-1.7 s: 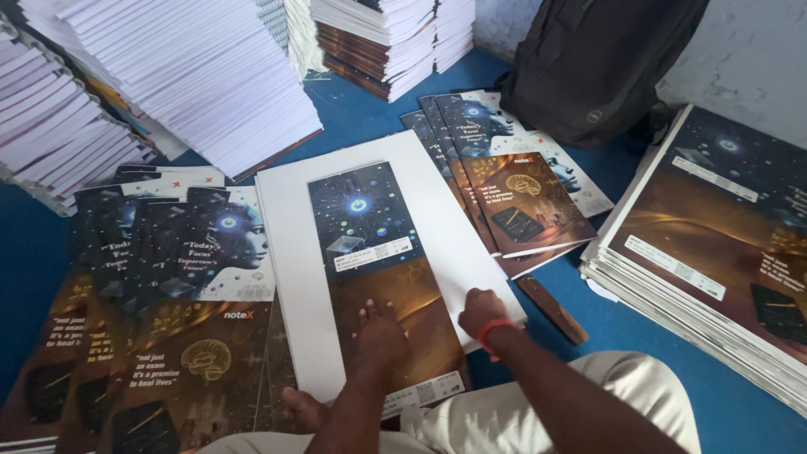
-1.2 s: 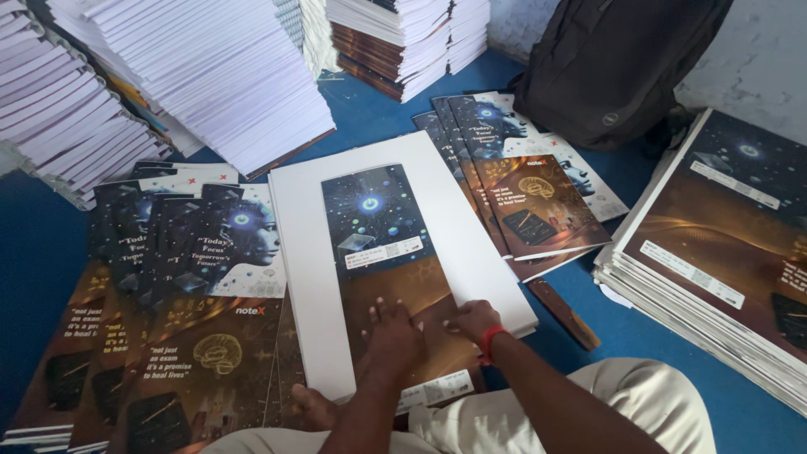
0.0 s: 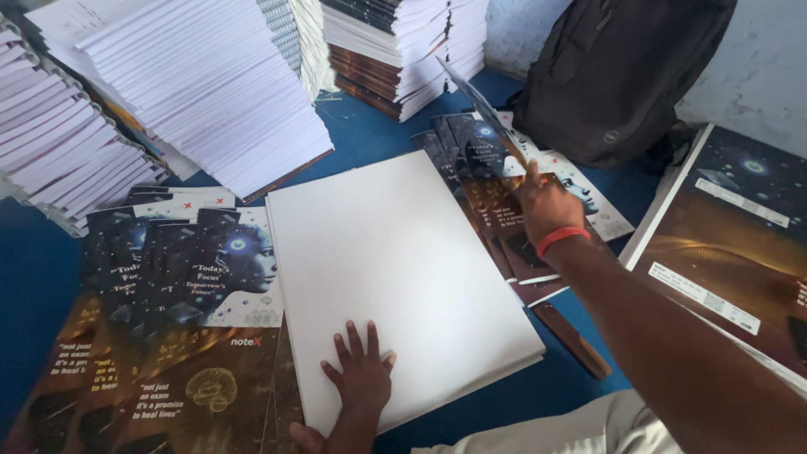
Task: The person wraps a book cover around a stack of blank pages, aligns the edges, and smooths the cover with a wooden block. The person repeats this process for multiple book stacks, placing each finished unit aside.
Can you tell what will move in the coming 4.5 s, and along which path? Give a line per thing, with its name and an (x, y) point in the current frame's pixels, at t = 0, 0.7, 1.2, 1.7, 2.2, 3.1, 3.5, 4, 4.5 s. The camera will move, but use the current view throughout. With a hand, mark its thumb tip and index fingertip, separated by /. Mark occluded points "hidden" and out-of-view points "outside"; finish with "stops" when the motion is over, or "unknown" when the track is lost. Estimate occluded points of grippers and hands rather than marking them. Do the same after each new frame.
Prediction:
folded blue and brown printed cover: (502, 136) (523, 210) (524, 215) (514, 198) (507, 185) stops
small brown notebook: (523, 227) (523, 227) (523, 227) (541, 219) (553, 208) stops
left hand: (394, 358)/(370, 324) (396, 356)/(372, 321) (396, 358)/(371, 324) (396, 358)/(373, 323) (396, 358)/(372, 322) (396, 360)/(365, 323) (392, 356)/(361, 322) (398, 355)/(366, 322) (417, 339)/(397, 309)
right hand: (535, 195)/(537, 164) (491, 274)/(486, 227) (566, 285)/(585, 286) (565, 252)/(561, 256) (495, 292)/(502, 276) (494, 285)/(513, 271) (503, 280)/(514, 269) (502, 265)/(509, 262) (446, 264)/(445, 245)

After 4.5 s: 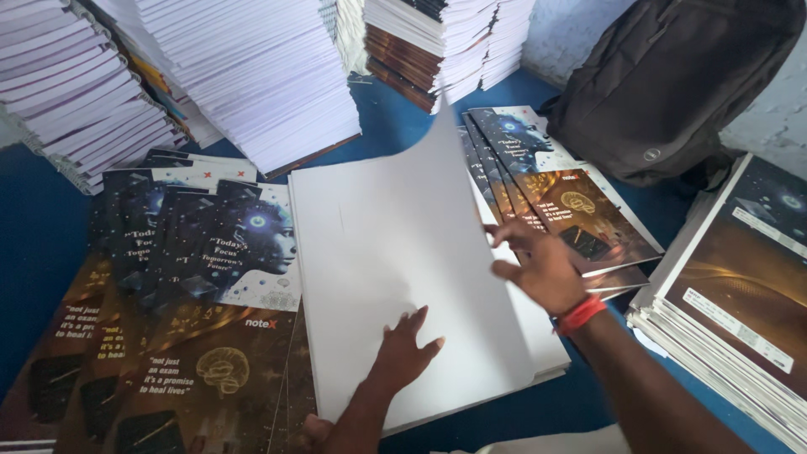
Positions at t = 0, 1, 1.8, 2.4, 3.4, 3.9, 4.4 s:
printed cover sheet with white reverse: (435, 271) (427, 250) (417, 262) (416, 269) stops
left hand: (443, 341)/(422, 307) (408, 291)/(409, 293) (393, 309)/(387, 314) (392, 319)/(356, 306) (371, 303)/(353, 301) (376, 306)/(357, 293) (386, 323)/(383, 311)
right hand: (495, 267)/(496, 248) (411, 329)/(409, 300) (422, 258)/(424, 214) (412, 275)/(403, 227) (408, 282)/(400, 238) stops

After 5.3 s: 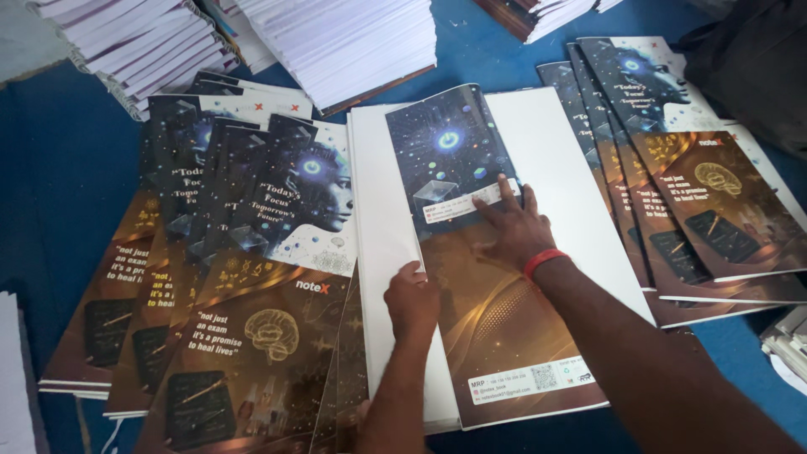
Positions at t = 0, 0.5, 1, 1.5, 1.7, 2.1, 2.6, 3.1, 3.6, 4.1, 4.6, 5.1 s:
flat wooden block: hidden (700, 354) (700, 354) (700, 354) (700, 354) (700, 354) (704, 360) (708, 366) (698, 368) (658, 292) (513, 256) (507, 248)
left hand: (428, 283)/(416, 263) (460, 305)/(453, 253) (469, 297)/(440, 256) (458, 282)/(439, 255) (457, 278)/(439, 249) (460, 280)/(444, 247) (463, 280)/(445, 248) (465, 279)/(445, 246) (465, 281)/(446, 249) (461, 283)/(444, 250) stops
right hand: (477, 255)/(475, 199) (478, 255)/(474, 199) (476, 255)/(472, 198) (503, 278)/(500, 221) (518, 298)/(514, 240) (548, 334)/(538, 273) (602, 353)/(597, 308) (703, 374)/(684, 338) (690, 390)/(698, 367) (659, 298)/(663, 294) (524, 267)/(504, 252) (521, 270)/(496, 240)

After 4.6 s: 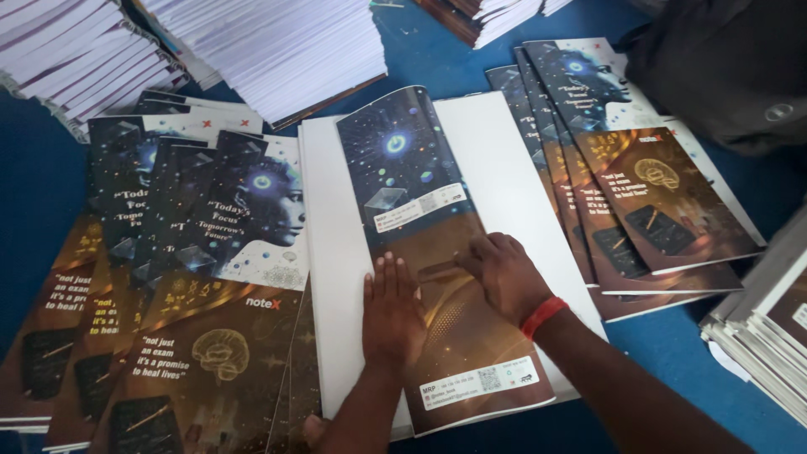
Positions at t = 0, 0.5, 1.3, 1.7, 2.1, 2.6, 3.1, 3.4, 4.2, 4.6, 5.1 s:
flat wooden block: (459, 265) (455, 255) (462, 219) (461, 219) (466, 233) (473, 245) (484, 267) (488, 275) (500, 299) (504, 314) (508, 327)
right hand: (479, 272)/(459, 258) (478, 274)/(453, 246) (485, 234)/(468, 212) (478, 236)/(466, 216) (480, 242)/(467, 226) (498, 258)/(477, 237) (504, 272)/(486, 257) (505, 281)/(489, 265) (515, 305)/(498, 286) (515, 321)/(505, 301) (520, 335)/(510, 314)

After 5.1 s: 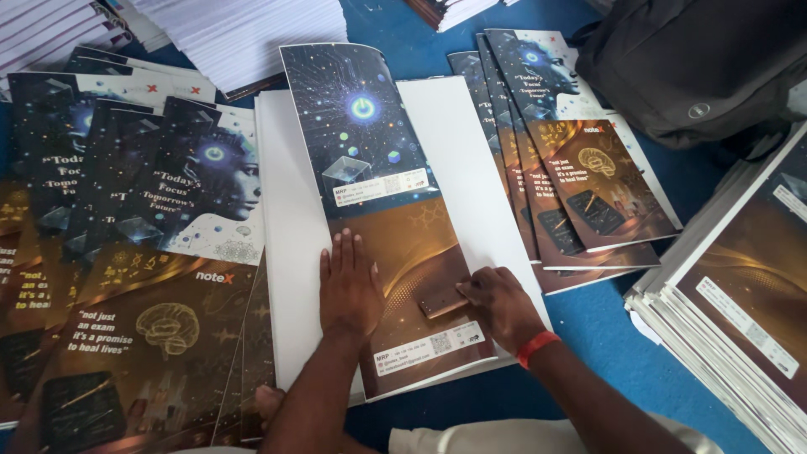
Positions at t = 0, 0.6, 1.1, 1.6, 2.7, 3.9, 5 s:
flat wooden block: (458, 296) (463, 312) (465, 324) (469, 339) (476, 371) (450, 253) (434, 195)
right hand: (468, 307)/(459, 287) (476, 317)/(462, 300) (480, 329)/(465, 314) (492, 342)/(468, 328) (500, 367)/(471, 362) (447, 294)/(441, 251) (431, 231)/(426, 193)

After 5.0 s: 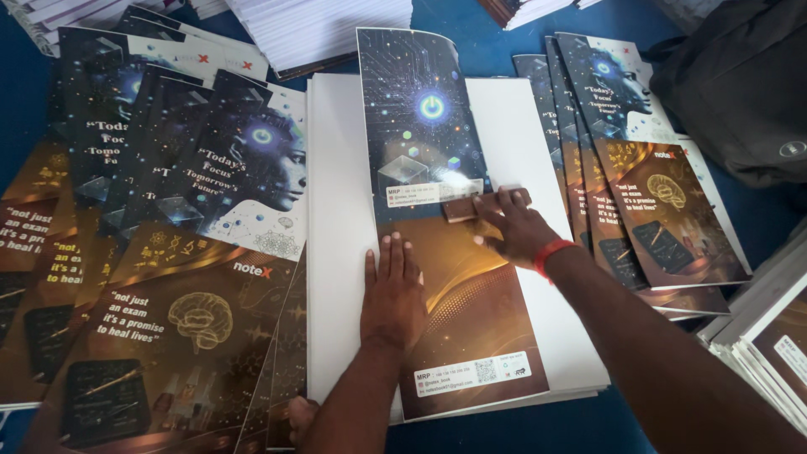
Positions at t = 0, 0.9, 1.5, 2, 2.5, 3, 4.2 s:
flat wooden block: (487, 204) (476, 170) (471, 153) (514, 166) (499, 152) (496, 153) (472, 110)
left hand: (421, 284)/(406, 246) (424, 280)/(408, 241) (424, 279)/(407, 239) (423, 283)/(404, 243) (424, 284)/(410, 253) (440, 282)/(415, 243) (442, 274)/(418, 240)
right hand: (479, 242)/(478, 201) (467, 201)/(467, 165) (481, 178)/(465, 150) (501, 193)/(488, 170) (478, 187)/(478, 157) (480, 190)/(476, 159) (456, 143)/(452, 116)

